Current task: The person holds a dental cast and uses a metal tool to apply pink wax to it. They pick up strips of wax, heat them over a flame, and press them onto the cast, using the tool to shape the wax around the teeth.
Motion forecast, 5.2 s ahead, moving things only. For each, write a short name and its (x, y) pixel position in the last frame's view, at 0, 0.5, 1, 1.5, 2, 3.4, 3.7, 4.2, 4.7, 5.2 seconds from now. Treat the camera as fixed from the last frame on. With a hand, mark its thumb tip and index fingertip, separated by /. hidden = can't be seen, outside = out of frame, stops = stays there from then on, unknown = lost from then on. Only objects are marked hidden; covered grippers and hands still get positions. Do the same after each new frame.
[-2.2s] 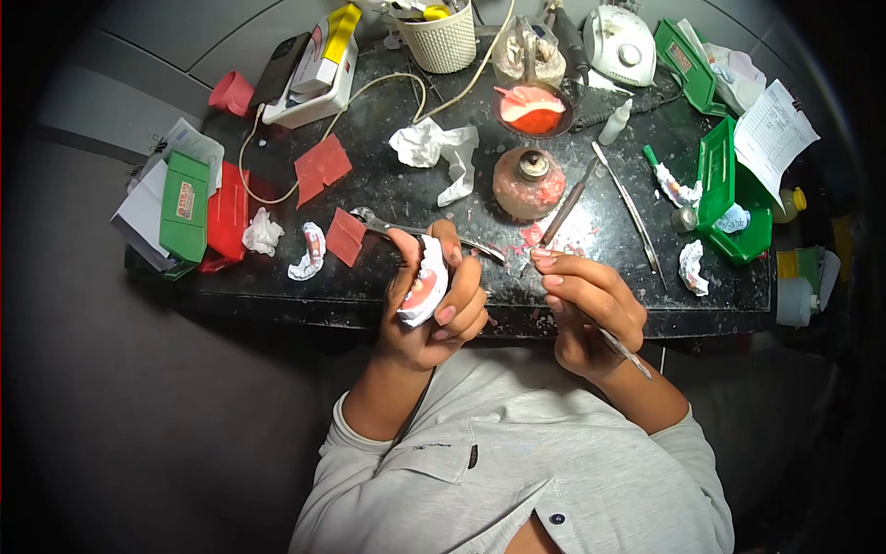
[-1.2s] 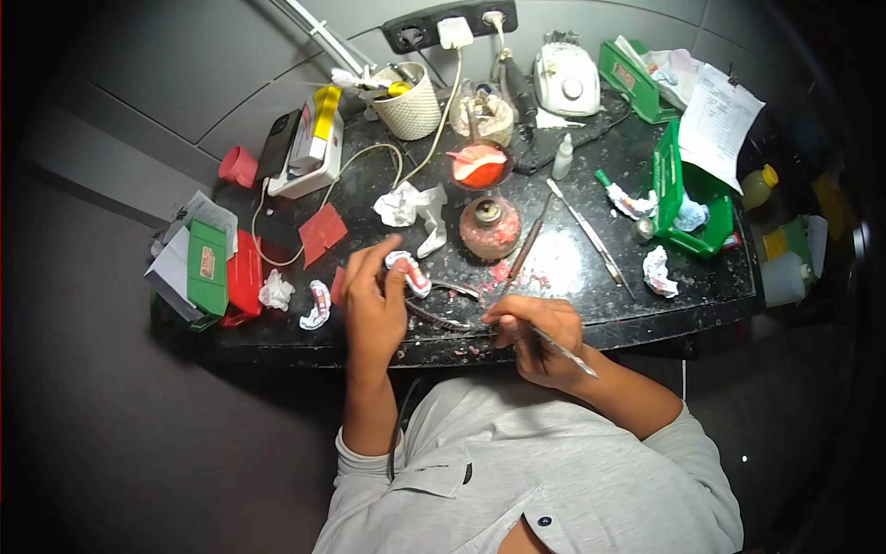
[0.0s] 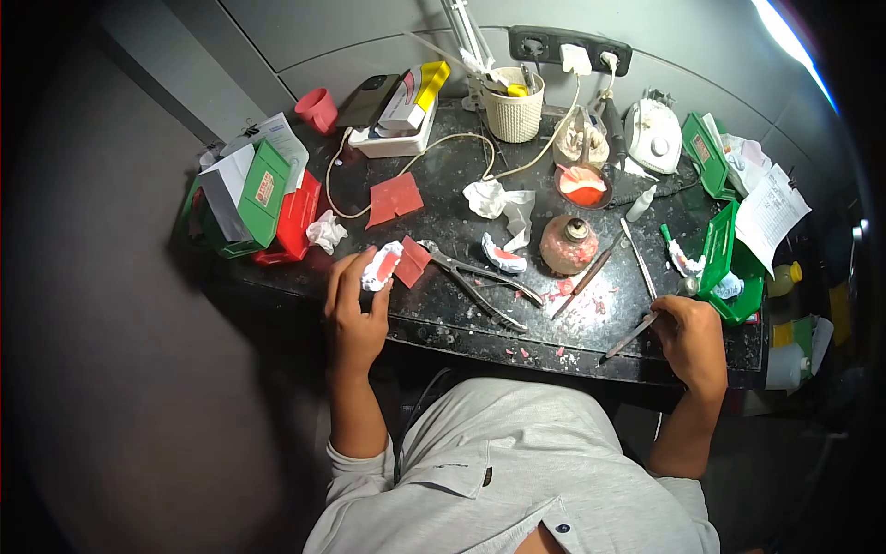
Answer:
white horseshoe dental cast with a row of teeth: (383, 266) (466, 304) (468, 275) (387, 268) (341, 268) (349, 268) stops
flat steel wax knife: (635, 332) (636, 324) (608, 334) (618, 311) (643, 303) stops
narrow pink wax strip: hidden hidden hidden hidden hidden (557, 321) (519, 324) (552, 366) (555, 357) (555, 340)
left hand: (384, 279)/(371, 247) (464, 328)/(440, 269) (467, 288)/(443, 250) (393, 272)/(374, 256) (348, 265)/(328, 259) (471, 296)/(475, 286) (518, 319)/(503, 329) (552, 363)/(545, 369) (543, 341)/(533, 362) (539, 336)/(541, 342)
right hand: (659, 320)/(659, 305) (650, 314)/(651, 302) (627, 328)/(629, 313) (636, 316)/(642, 291) (639, 317)/(632, 299) (566, 326)/(564, 321) (615, 318)/(612, 313) (560, 372)/(565, 369) (576, 360)/(566, 359) (570, 344)/(573, 339)

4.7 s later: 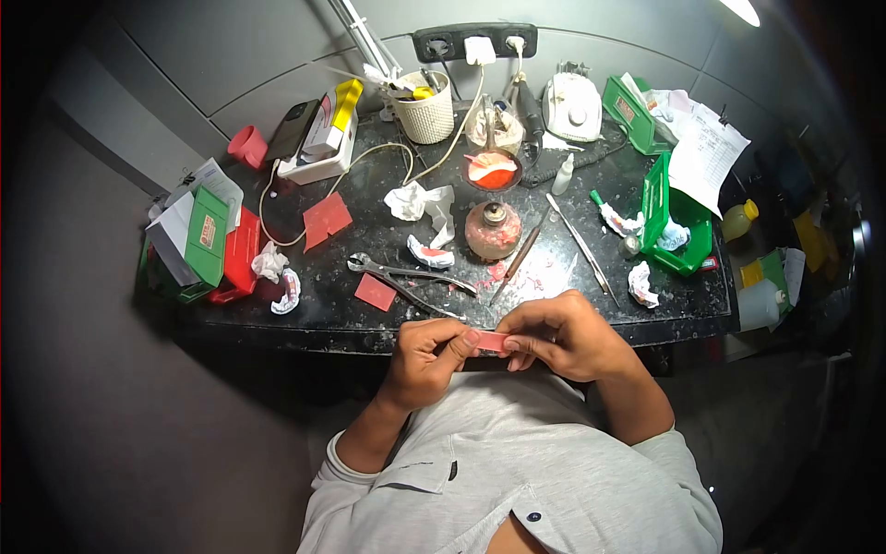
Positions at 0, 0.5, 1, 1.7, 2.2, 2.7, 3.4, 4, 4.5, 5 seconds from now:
narrow pink wax strip: (490, 341) (487, 324) (483, 322) (478, 319) (481, 313) (474, 313) (512, 211) (501, 204) (492, 204) (503, 203)
left hand: (474, 327)/(472, 349) (469, 323)/(475, 328) (463, 321)/(472, 327) (453, 315)/(458, 313) (456, 316)/(456, 308) (453, 321)/(447, 310) (272, 293)/(259, 277) (305, 277)/(273, 257) (308, 277)/(276, 256) unknown
right hand: (512, 339)/(501, 341) (503, 325)/(507, 320) (499, 320)/(499, 319) (496, 309)/(500, 314) (504, 314)/(505, 305) (498, 326)/(499, 310) (534, 222)/(540, 208) (520, 214)/(527, 203) (510, 212)/(518, 202) (521, 211)/(530, 205)

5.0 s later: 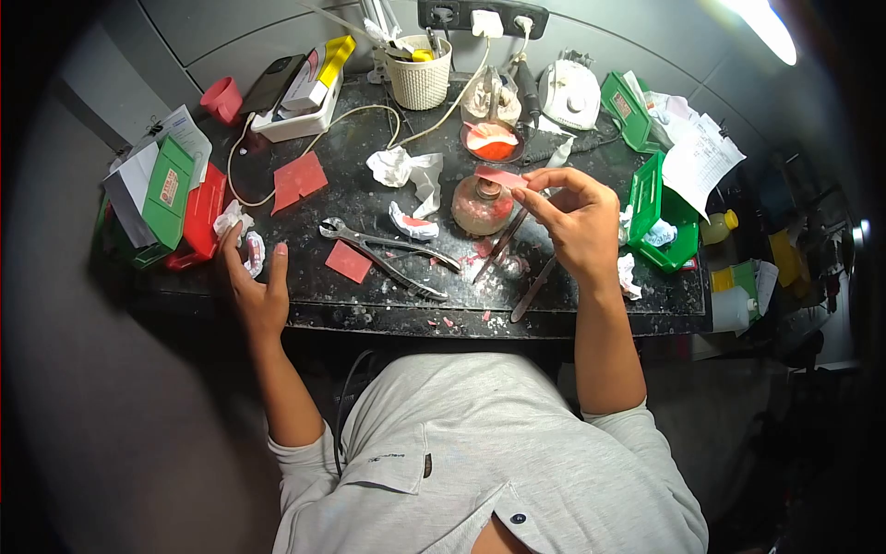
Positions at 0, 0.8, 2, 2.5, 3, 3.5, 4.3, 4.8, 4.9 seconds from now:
narrow pink wax strip: (501, 177) (497, 180) (505, 180) (480, 222) (453, 257) (449, 269) (346, 255) (370, 259) (405, 283)
right hand: (520, 187)/(529, 183) (525, 168)/(522, 182) (536, 192)/(537, 182) (518, 226)/(510, 224) (494, 256)/(483, 255) (464, 281)/(465, 256) (441, 295)/(442, 270) (441, 295)/(442, 268) (431, 289)/(432, 263)

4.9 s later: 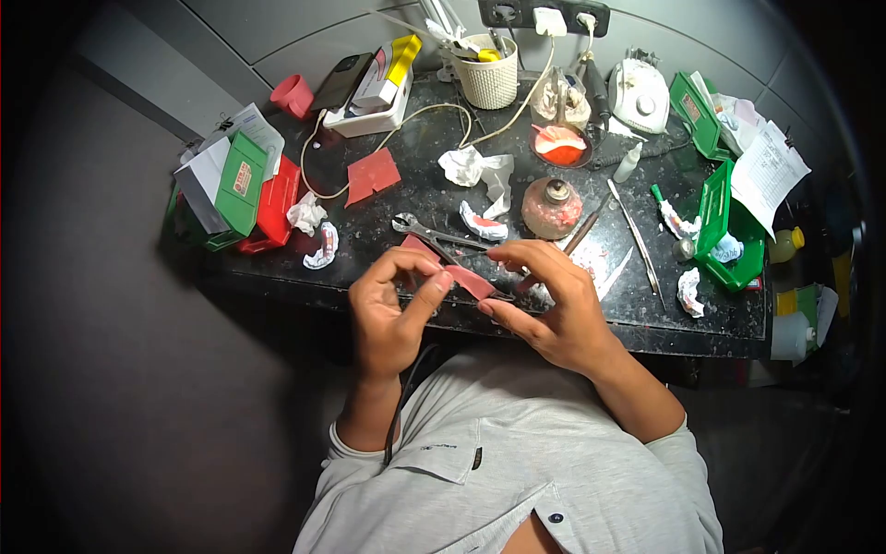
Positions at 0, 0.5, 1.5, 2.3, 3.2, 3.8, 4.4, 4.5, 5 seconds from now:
white horseshoe dental cast with a row of teeth: (325, 247) (325, 247) (463, 293) (489, 312) (501, 348) (502, 351) (501, 341) stops
narrow pink wax strip: (469, 283) (496, 275) (495, 311) (516, 311) (523, 347) (516, 351) (507, 341) (507, 341) (513, 332)
left hand: (440, 272)/(432, 266) (339, 247)/(325, 235) (442, 309)/(468, 268) (494, 328)/(496, 299) (507, 367)/(491, 345) (501, 365)/(486, 348) (493, 339)/(483, 322) (495, 339)/(487, 324) (489, 329)/(482, 317)
right hand: (493, 291)/(495, 266) (513, 283)/(511, 276) (523, 309)/(523, 296) (513, 321)/(518, 288) (519, 357)/(519, 333) (521, 359)/(512, 339) (526, 333)/(525, 332) (526, 334)/(525, 332) (521, 342)/(515, 320)

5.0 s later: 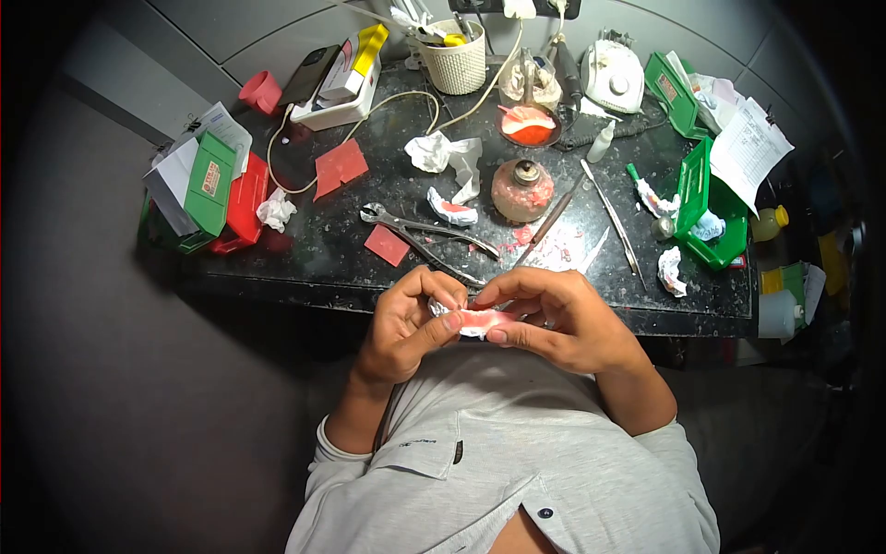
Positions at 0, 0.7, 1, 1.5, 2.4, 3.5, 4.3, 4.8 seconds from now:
white horseshoe dental cast with a row of teeth: (473, 321) (462, 320) (464, 328) (463, 339) (459, 330) (458, 300) (458, 279) (464, 286)
narrow pink wax strip: (485, 319) (478, 321) (478, 329) (480, 348) (471, 335) (477, 318) (467, 299) (466, 301)
left hand: (459, 316)/(452, 305) (447, 304)/(444, 298) (454, 323)/(444, 310) (464, 331)/(460, 320) (463, 321)/(457, 311) (428, 300)/(449, 252) (458, 282)/(446, 229) (463, 304)/(462, 251)
right hand: (493, 328)/(486, 306) (487, 344)/(468, 300) (493, 319)/(472, 303) (486, 346)/(485, 356) (478, 327)/(477, 345) (490, 313)/(467, 315) (481, 308)/(468, 287) (486, 299)/(485, 248)

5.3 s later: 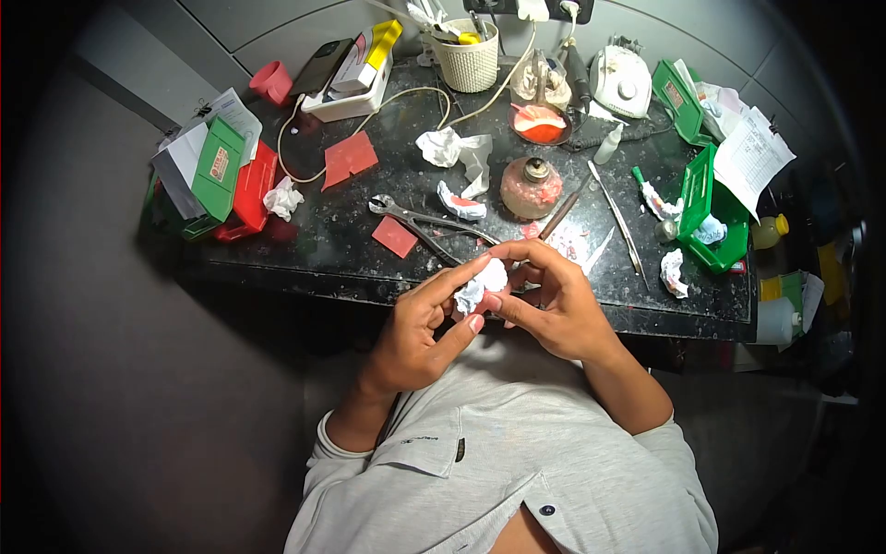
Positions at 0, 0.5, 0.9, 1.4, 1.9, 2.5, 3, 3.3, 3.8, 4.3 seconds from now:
white horseshoe dental cast with a row of teeth: (480, 284) (486, 281) (489, 285) (486, 282) (473, 276) (456, 273) (455, 275) (459, 276) (488, 313) (498, 294)
flat steel wax knife: (598, 253) (598, 253) (598, 253) (598, 253) (598, 253) (585, 274) (660, 197) (678, 180) (564, 307) (565, 301)
narrow pink wax strip: (487, 301) (494, 295) (497, 302) (495, 297) (475, 288) (428, 297) (427, 297) (439, 288) (455, 328) (462, 295)
left hand: (481, 314)/(482, 251) (479, 307)/(486, 254) (480, 311)/(492, 258) (484, 305)/(493, 252) (468, 295)/(477, 245) (427, 263)/(473, 243) (427, 257)/(479, 243) (432, 257)/(480, 245) (467, 287)/(484, 274) (430, 293)/(464, 250)
right hand: (487, 305)/(487, 253) (489, 297)/(489, 244) (499, 301)/(493, 251) (497, 292)/(490, 247) (547, 274)/(541, 229) (610, 264)/(611, 252) (654, 220)/(655, 210) (667, 226)/(651, 217) (525, 359)/(517, 276) (509, 340)/(519, 274)

